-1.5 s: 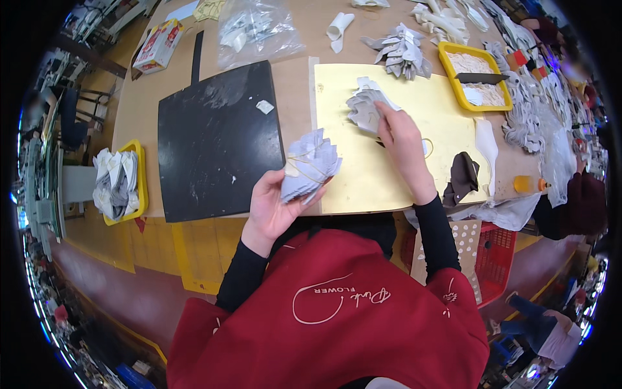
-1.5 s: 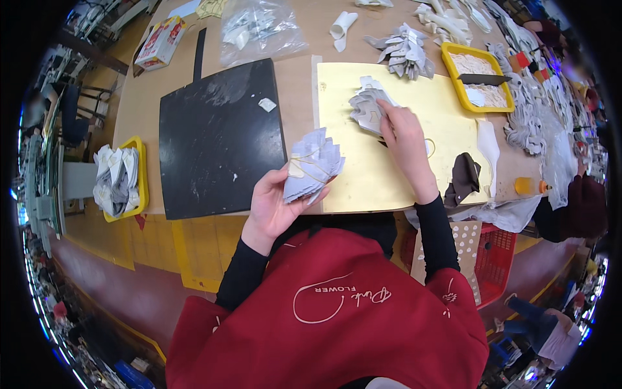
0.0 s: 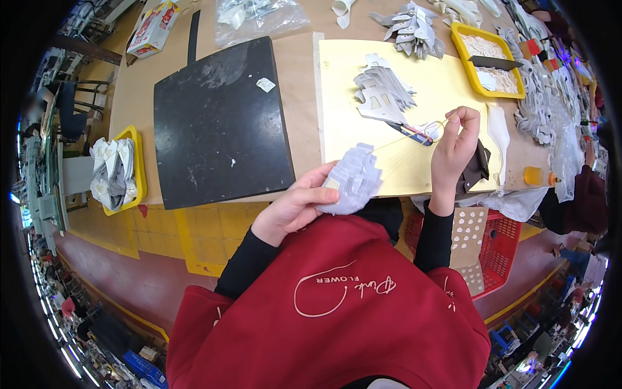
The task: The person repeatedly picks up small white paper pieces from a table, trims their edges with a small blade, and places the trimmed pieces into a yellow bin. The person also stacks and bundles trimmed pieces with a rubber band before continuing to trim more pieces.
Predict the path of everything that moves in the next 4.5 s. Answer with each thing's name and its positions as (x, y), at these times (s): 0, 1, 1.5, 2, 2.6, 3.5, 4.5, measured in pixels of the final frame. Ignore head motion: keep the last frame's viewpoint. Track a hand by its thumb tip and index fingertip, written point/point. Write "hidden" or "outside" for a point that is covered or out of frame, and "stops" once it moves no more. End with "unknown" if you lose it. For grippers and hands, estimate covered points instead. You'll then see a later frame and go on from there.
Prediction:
bundle of grey-white cut pieces: (352, 180) (328, 159) (321, 158) (326, 160) (340, 172) (364, 149) (378, 113)
yellow rubber band: (408, 137) (443, 121) stops
blue-handled thread snips: (410, 132) (410, 132) (410, 132) (410, 132) (410, 132) (410, 132) (443, 150)
left hand: (332, 190)/(350, 163) (295, 150)/(340, 140) (289, 150)/(325, 137) (295, 156)/(337, 137) (314, 161)/(320, 118) (359, 173)/(358, 119) (373, 138)/(379, 123)
right hand: (452, 116)/(452, 118) (362, 184)/(374, 144) (366, 173)/(363, 146) (351, 173)/(348, 144) (351, 188)/(337, 157) (365, 166)/(372, 124) (443, 159)/(443, 149)

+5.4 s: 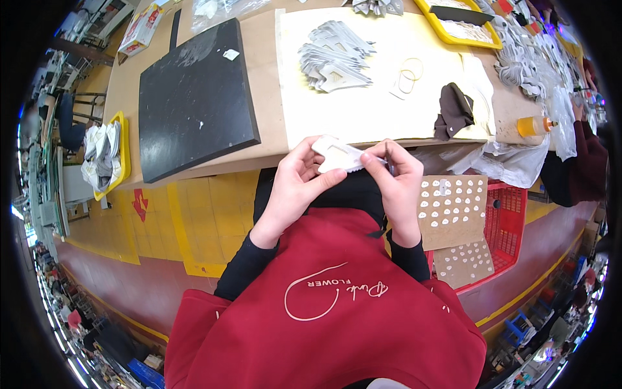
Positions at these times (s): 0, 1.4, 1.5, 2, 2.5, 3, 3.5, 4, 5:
blue-handled thread snips: (382, 160) (321, 127) (322, 126) (333, 136) (327, 132) (326, 125) (340, 114) (322, 127) (319, 131)
white cut piece with window: (338, 156) (293, 126) (294, 125) (302, 114) (245, 105) (287, 129) (315, 123) (303, 124) (301, 129)
left hand: (343, 168)/(342, 152) (309, 142)/(306, 127) (310, 141)/(307, 126) (308, 125)/(304, 125) (240, 112)/(238, 115) (279, 129)/(283, 129) (317, 139)/(310, 132) (305, 137)/(292, 137) (305, 144)/(294, 143)
right hand: (361, 159)/(362, 157) (323, 148)/(315, 128) (325, 146)/(317, 128) (334, 143)/(324, 128) (323, 145)/(314, 108) (314, 140)/(315, 94) (324, 124)/(318, 116) (323, 142)/(316, 116) (321, 145)/(312, 128)

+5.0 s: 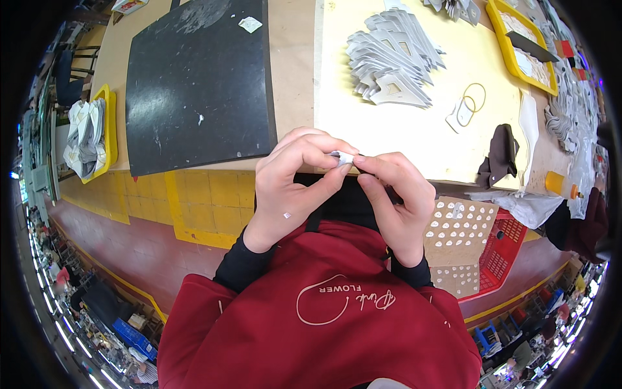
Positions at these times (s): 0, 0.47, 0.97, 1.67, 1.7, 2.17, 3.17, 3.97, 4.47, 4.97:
blue-handled thread snips: (367, 167) (369, 163) (378, 161) (388, 159) (387, 162) (444, 175) (444, 154) (402, 160) (378, 159) (379, 158)
white cut piece with window: (343, 158) (345, 153) (333, 133) (232, 93) stops
white cut piece with window: hidden hidden hidden hidden hidden (367, 92) (380, 138) (343, 130) (341, 136) (341, 140)
left hand: (340, 165)/(329, 169) (343, 161)/(334, 162) (311, 146)/(296, 151) (292, 93)/(286, 88) (319, 94)/(312, 84) (365, 101)/(361, 73) (382, 161)/(381, 129) (356, 148)/(342, 146) (356, 154)/(345, 149) (355, 159)/(344, 155)
right hand: (360, 175)/(356, 156) (360, 170)/(358, 151) (370, 163)/(362, 143) (382, 173)/(379, 151) (383, 177)/(380, 154) (431, 171)/(439, 146) (406, 143)/(412, 140) (385, 159)/(397, 127) (371, 168)/(369, 142) (371, 166)/(369, 140)

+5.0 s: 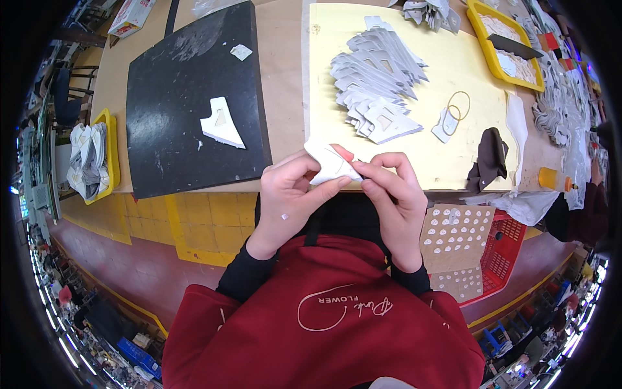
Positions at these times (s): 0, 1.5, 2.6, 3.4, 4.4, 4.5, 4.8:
blue-handled thread snips: (367, 178) (364, 177) (340, 200) (418, 173) (376, 175) (375, 175) (357, 176)
white cut piece with window: (330, 163) (333, 164) (235, 117) (225, 118) stops
white cut piece with window: hidden hidden hidden (382, 142) (322, 148) (322, 148) (326, 153)
left hand: (344, 180)/(334, 177) (345, 180)/(340, 174) (227, 123)/(225, 126) (362, 165)/(352, 144) (336, 168)/(339, 149) (335, 168)/(338, 151) (338, 170)/(335, 154)
right hand: (360, 185)/(356, 162) (363, 187)/(353, 166) (340, 204)/(327, 172) (399, 155)/(401, 141) (361, 176)/(369, 144) (359, 178)/(366, 144) (355, 179)/(353, 159)

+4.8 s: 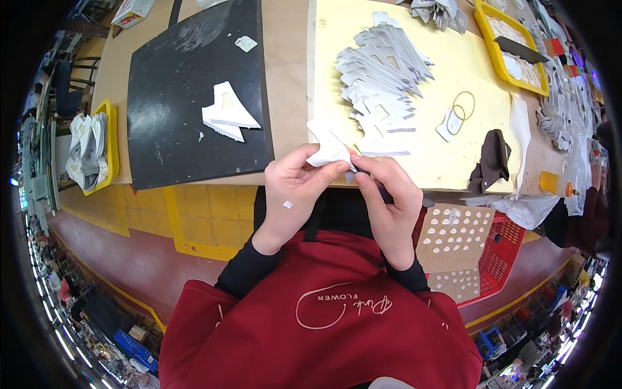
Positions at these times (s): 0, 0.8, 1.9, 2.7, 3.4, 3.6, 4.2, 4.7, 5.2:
blue-handled thread snips: (360, 172) (364, 172) (413, 159) (380, 168) (360, 163) (364, 163) (363, 166) (368, 183) (365, 162)
white cut piece with window: (329, 148) (333, 153) (230, 101) stops
white cut piece with window: (379, 141) (379, 141) (376, 138) (335, 164) (325, 153) (326, 156) (331, 157) (333, 157) (336, 158)
left hand: (341, 166)/(338, 149) (344, 167)/(337, 159) (212, 106)/(194, 100) (355, 181)/(360, 150) (342, 173)/(341, 154) (343, 173)/(340, 153) (348, 175)/(342, 155) (349, 175)/(344, 155) (344, 175)/(338, 158)
right hand: (358, 176)/(356, 154) (361, 176)/(357, 158) (396, 152)/(407, 142) (359, 167)/(354, 171) (355, 181)/(353, 160) (356, 179)/(354, 160) (361, 181)/(357, 159) (376, 176)/(355, 163) (362, 178)/(358, 158)

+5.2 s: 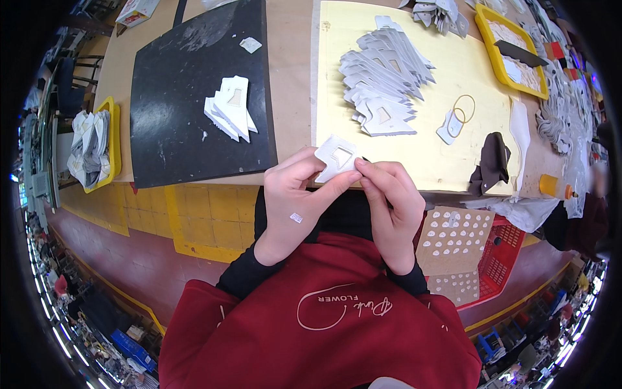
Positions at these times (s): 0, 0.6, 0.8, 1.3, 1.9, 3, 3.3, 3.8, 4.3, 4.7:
blue-handled thread snips: (366, 162) (363, 172) (372, 186) (332, 199) (395, 187) (393, 175) (411, 175) (393, 172) (373, 185) (372, 184)
white cut piece with window: (338, 159) (335, 158) (336, 153) (337, 133) (353, 175) (355, 193) (371, 159) (359, 159) stops
left hand: (345, 176)/(340, 159) (351, 177)/(346, 157) (347, 173)/(349, 157) (328, 143)/(317, 141) (347, 168)/(337, 154) (342, 205)/(331, 169) (348, 178)/(353, 151) (347, 171)/(348, 143) (344, 171)/(348, 152) (342, 172)/(349, 151)
right hand: (364, 179)/(360, 159) (363, 179)/(359, 155) (378, 172)/(358, 156) (330, 212)/(312, 196) (365, 185)/(365, 185) (364, 187)/(357, 147) (377, 170)/(392, 144) (368, 172)/(386, 141) (359, 184)/(362, 157) (361, 183)/(359, 157)

